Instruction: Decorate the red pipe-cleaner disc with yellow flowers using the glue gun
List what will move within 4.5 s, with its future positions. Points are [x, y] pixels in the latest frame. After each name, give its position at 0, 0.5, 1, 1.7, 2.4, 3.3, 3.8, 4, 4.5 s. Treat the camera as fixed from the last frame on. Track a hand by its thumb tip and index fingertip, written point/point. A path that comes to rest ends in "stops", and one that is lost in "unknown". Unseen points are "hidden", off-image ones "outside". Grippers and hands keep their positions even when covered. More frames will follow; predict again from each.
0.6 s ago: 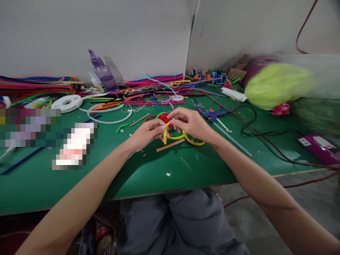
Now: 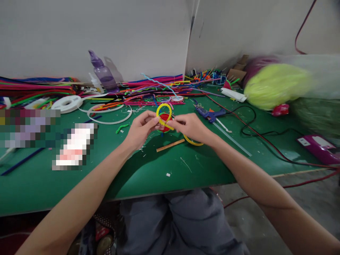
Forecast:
yellow pipe cleaner: [165, 110] [163, 110] [167, 117] [179, 135] [180, 124] [184, 122] [184, 120] stops
left hand: [161, 119]/[159, 120] [166, 127]/[159, 123] [160, 121]/[153, 117] [168, 129]/[160, 124] [163, 125]/[156, 119] [168, 132]/[163, 125] [166, 130]/[165, 125] [163, 130]/[165, 124] [162, 130]/[166, 128]
right hand: [170, 118]/[178, 127] [166, 129]/[172, 137] [189, 114]/[200, 120] [167, 129]/[175, 136] [175, 118]/[177, 124] [171, 127]/[178, 132] [169, 127]/[175, 132] [169, 127]/[176, 132] [171, 127]/[178, 132]

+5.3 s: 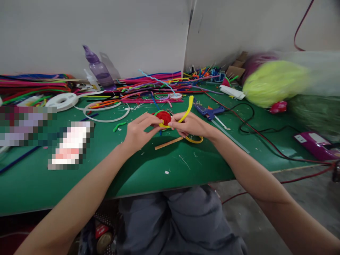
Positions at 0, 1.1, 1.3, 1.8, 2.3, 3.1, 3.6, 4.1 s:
yellow pipe cleaner: [182, 119] [192, 122] [194, 119] [194, 112] [197, 111] [194, 111] [203, 108] [202, 111]
right hand: [168, 124]/[175, 130] [168, 127]/[179, 136] [172, 121]/[185, 129] [166, 125]/[174, 132] [168, 123]/[176, 130] [167, 126]/[176, 132] [170, 121]/[180, 128] [169, 125]/[178, 130]

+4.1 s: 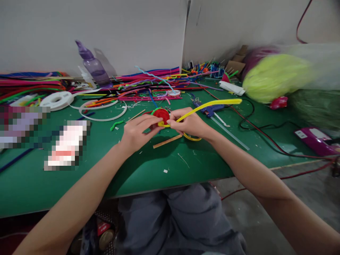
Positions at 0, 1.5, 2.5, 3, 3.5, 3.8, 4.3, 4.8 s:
yellow pipe cleaner: [200, 108] [196, 103] [189, 104] [190, 103] [199, 105] [201, 109] [200, 111] [203, 103]
left hand: [163, 128]/[162, 122] [161, 127]/[161, 123] [159, 130]/[161, 128] [163, 130]/[161, 129] [162, 128]/[161, 127] [160, 127]/[160, 125] [168, 128]/[163, 126] [165, 128]/[163, 130]
right hand: [167, 123]/[176, 128] [163, 122]/[165, 125] [162, 126]/[165, 128] [164, 127]/[165, 128] [165, 126]/[161, 125] [165, 125]/[164, 126] [165, 125]/[168, 130] [167, 126]/[174, 131]

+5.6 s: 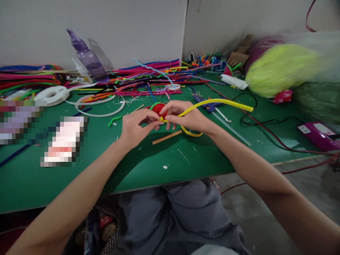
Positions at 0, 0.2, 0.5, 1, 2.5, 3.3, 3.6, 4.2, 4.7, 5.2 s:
yellow pipe cleaner: [207, 102] [209, 104] [210, 105] [204, 98] [215, 106] [221, 106] [219, 100] [210, 101] [209, 99] [212, 99]
left hand: [162, 123]/[160, 121] [164, 123]/[160, 122] [164, 123]/[160, 122] [165, 125]/[160, 122] [166, 126]/[162, 130] [163, 124]/[159, 129] [163, 127]/[159, 131] [163, 130]/[157, 136] [165, 128]/[163, 123] [165, 127]/[163, 126]
right hand: [166, 120]/[163, 116] [165, 121]/[164, 120] [165, 123]/[166, 121] [164, 121]/[164, 121] [168, 125]/[167, 126] [163, 121]/[165, 122] [164, 121]/[166, 123] [164, 133]/[173, 138] [166, 125]/[175, 130] [166, 126]/[174, 130]

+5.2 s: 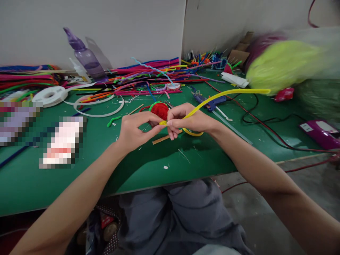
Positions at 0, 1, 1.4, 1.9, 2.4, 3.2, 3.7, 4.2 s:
yellow pipe cleaner: [212, 97] [205, 94] [218, 100] [208, 147] [206, 94] [208, 100] [211, 127] [199, 99]
left hand: [165, 127]/[163, 126] [160, 129]/[162, 127] [164, 126]/[159, 128] [165, 128]/[157, 135] [161, 123]/[161, 123] [162, 124]/[160, 119] [167, 120]/[162, 127] [163, 117]/[158, 122]
right hand: [166, 126]/[174, 130] [164, 126]/[173, 129] [164, 124]/[172, 130] [165, 128]/[168, 135] [163, 121]/[171, 125] [162, 119]/[169, 125] [163, 120]/[171, 126] [175, 115]/[177, 116]

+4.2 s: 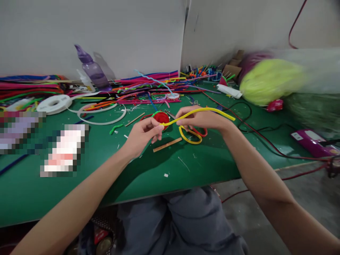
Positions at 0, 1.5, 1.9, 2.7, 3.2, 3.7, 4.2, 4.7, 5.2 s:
yellow pipe cleaner: [198, 110] [163, 67] [190, 91] [188, 102] [184, 119] stops
scissors with red and yellow handles: [189, 130] [191, 124] [182, 128] stops
small yellow pipe-cleaner flower: hidden hidden hidden hidden [156, 120] [162, 125] [168, 131] [168, 134] [169, 131]
left hand: [165, 126]/[160, 131] [146, 112]/[146, 117] [158, 120]/[155, 124] [158, 123]/[157, 126] [158, 121]/[156, 124] [164, 125]/[161, 131] [169, 131]/[164, 137] [167, 136]/[164, 139] [171, 132]/[168, 133]
right hand: [176, 124]/[178, 125] [183, 133]/[184, 121] [176, 139]/[177, 124] [176, 133]/[178, 131] [174, 131]/[177, 127] [181, 128]/[180, 119] [172, 134]/[166, 131] [173, 135]/[168, 136] [174, 132]/[173, 136]

